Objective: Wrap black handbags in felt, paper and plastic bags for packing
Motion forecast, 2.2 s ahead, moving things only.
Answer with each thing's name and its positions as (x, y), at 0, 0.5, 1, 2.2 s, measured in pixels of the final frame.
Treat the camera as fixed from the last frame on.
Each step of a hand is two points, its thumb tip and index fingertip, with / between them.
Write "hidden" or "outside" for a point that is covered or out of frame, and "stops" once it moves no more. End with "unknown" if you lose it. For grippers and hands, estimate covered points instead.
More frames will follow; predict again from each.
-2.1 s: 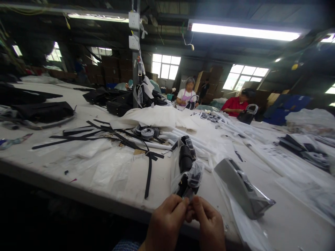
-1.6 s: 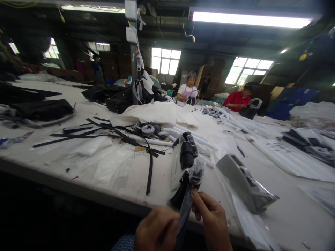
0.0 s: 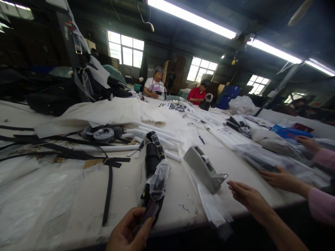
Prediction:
right hand: (229, 182)/(226, 183) (192, 218)/(191, 227) (148, 207)/(155, 223) (151, 215)/(149, 221)

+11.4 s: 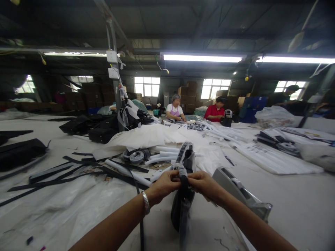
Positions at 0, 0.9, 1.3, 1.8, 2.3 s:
paper hang tag with string: hidden (192, 198) (187, 181) (186, 187) (186, 190)
left hand: (190, 183)/(191, 177) (179, 186)/(179, 172) (180, 186)/(177, 170) (183, 186)/(174, 166) (178, 194)/(186, 178)
right hand: (184, 177)/(183, 187) (193, 195)/(187, 188) (188, 184)/(183, 181) (185, 187)/(180, 187) (187, 190)/(178, 185)

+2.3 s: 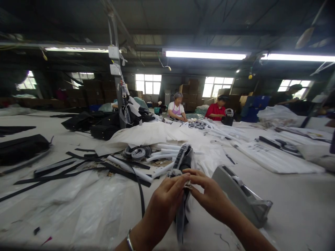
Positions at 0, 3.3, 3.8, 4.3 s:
black handbag with wrapped strap: (182, 185) (299, 195) (266, 194) (266, 191)
left hand: (180, 190)/(189, 174) (246, 155)/(242, 154) (228, 151)/(226, 149) (223, 154)/(222, 152)
right hand: (189, 186)/(180, 181) (279, 171)/(288, 175) (290, 198)/(298, 194) (289, 199)/(295, 195)

